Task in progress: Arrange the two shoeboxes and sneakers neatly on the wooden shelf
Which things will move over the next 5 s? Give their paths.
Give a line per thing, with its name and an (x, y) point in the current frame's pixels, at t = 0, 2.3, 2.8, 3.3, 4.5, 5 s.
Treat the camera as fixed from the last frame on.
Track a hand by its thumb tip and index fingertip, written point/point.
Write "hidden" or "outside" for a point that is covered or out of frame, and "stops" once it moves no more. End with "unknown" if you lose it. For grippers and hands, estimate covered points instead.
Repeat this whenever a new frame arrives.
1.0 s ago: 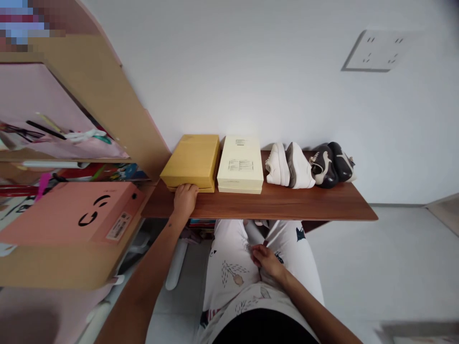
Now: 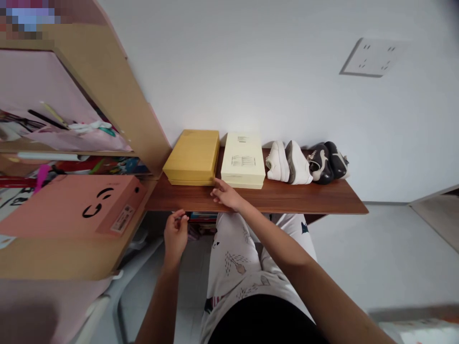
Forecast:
yellow shoebox: (192, 157) (187, 157) (186, 153) (187, 155) (183, 156) (186, 159)
left hand: (186, 216)/(183, 212) (156, 165)/(165, 169) (156, 158)/(157, 159) (165, 163)/(170, 165) (157, 166)/(151, 165) (163, 170)/(158, 168)
right hand: (212, 190)/(215, 180) (204, 166)/(210, 165) (190, 160)/(195, 155) (189, 157)/(204, 151) (198, 170)/(203, 167) (200, 173)/(204, 171)

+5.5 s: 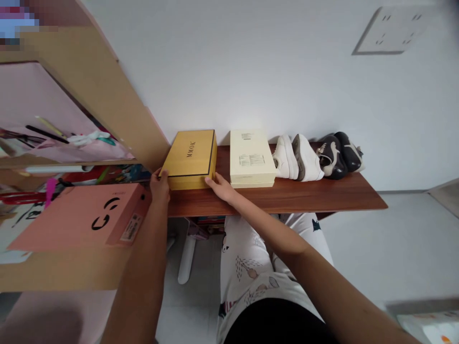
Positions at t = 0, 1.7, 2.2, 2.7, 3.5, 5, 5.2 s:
cream shoebox: (252, 158) (242, 155) (252, 154) (258, 152) (248, 160) (242, 156) (241, 157)
left hand: (166, 170)/(163, 171) (229, 160)/(229, 152) (241, 161)/(241, 153) (240, 176)/(241, 176) (230, 175)/(227, 171) (222, 171)/(220, 169) (223, 183)/(218, 179)
right hand: (205, 177)/(208, 173) (259, 173)/(255, 171) (264, 153)/(262, 145) (285, 155)/(278, 148) unknown

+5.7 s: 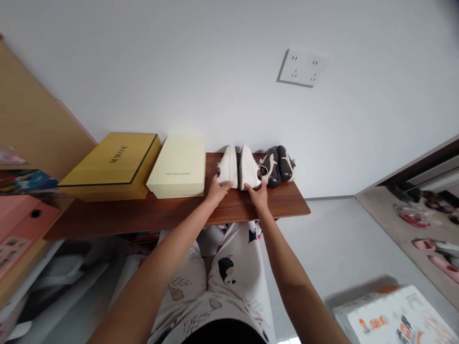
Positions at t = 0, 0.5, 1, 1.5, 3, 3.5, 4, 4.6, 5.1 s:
white sneaker: (228, 167) (226, 165) (221, 164) (218, 165) (218, 169) stops
white sneaker: (249, 169) (248, 163) (242, 163) (239, 165) (239, 169) stops
black sneaker with beige laces: (270, 167) (270, 167) (270, 167) (270, 167) (264, 164) (261, 162) (263, 163) (261, 167) (261, 167)
left hand: (233, 184)/(218, 176) (234, 183)/(226, 172) (229, 185)/(227, 178) (224, 183)/(224, 177) (274, 185)/(272, 177) (269, 182)/(269, 175) (272, 179)/(272, 170) (227, 270)/(232, 273) (143, 213)/(141, 215)
right hand: (247, 185)/(254, 182) (245, 179)/(252, 173) (241, 184)/(243, 177) (237, 185)/(238, 178) unknown

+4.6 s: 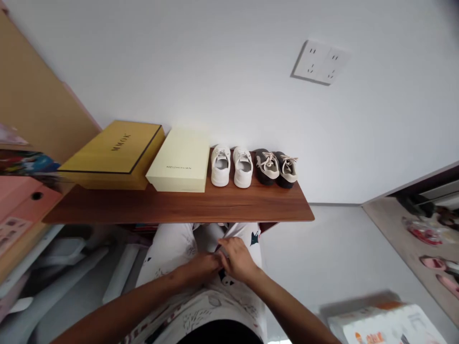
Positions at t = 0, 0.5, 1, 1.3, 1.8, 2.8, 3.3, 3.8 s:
yellow shoebox: (116, 154) (116, 154) (114, 155) (71, 129) (117, 158) stops
left hand: (221, 270)/(226, 273) (139, 205)/(138, 206) (95, 165)/(93, 172) (101, 158)/(75, 161) (117, 193)/(118, 194) (156, 176)/(161, 177) (178, 182)/(171, 161) (148, 182)/(152, 181)
right hand: (221, 256)/(216, 244) (206, 237)/(203, 235) (200, 251)/(195, 250) (198, 252)/(194, 251) (196, 252)/(191, 251) (195, 171)/(200, 170) (206, 174)/(198, 173) (203, 174)/(201, 173)

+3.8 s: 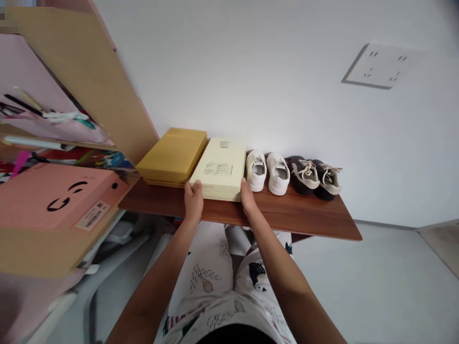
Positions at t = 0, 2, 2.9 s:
left hand: (198, 182)/(198, 181) (286, 200)/(282, 187) (313, 186)/(306, 176)
right hand: (244, 178)/(239, 177) (318, 196)/(328, 194) (346, 188)/(352, 191)

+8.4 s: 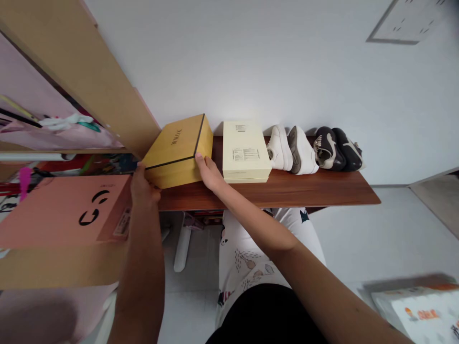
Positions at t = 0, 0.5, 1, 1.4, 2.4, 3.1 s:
cream shoebox: (245, 151) (245, 151) (245, 151) (245, 151) (235, 145) (248, 144)
left hand: (142, 164)/(147, 164) (152, 170)/(152, 169) (155, 163)/(157, 162) (201, 181)/(197, 173) (220, 164)/(220, 152) (244, 166)/(240, 152)

